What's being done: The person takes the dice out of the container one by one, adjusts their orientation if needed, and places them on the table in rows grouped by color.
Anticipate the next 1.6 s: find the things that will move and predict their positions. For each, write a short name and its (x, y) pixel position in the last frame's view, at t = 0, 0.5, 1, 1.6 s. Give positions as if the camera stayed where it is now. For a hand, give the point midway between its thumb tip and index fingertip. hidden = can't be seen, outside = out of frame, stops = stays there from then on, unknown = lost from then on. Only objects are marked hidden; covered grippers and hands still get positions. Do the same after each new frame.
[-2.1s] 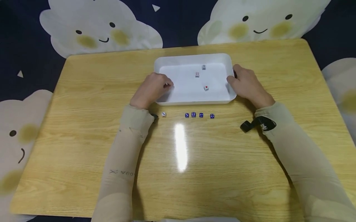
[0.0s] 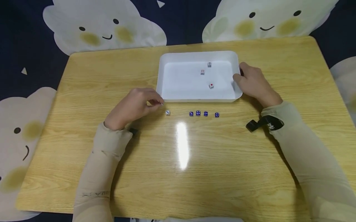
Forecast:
white die: (162, 104) (161, 109) (162, 112) (163, 112)
left hand: (163, 105) (164, 111) (164, 114) (165, 114)

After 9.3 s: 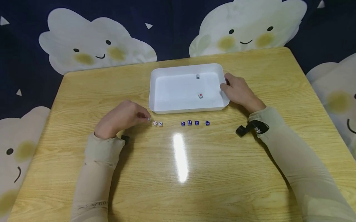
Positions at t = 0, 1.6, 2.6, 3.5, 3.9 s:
left hand: (151, 121) (150, 107) (175, 94) (196, 95) (201, 95)

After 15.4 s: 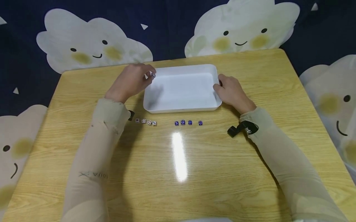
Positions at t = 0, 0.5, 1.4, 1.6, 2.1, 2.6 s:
white die: (154, 75) (147, 82) (127, 101) (130, 107) (132, 115) (132, 118)
left hand: (154, 75) (147, 83) (130, 102) (132, 108) (134, 116) (136, 120)

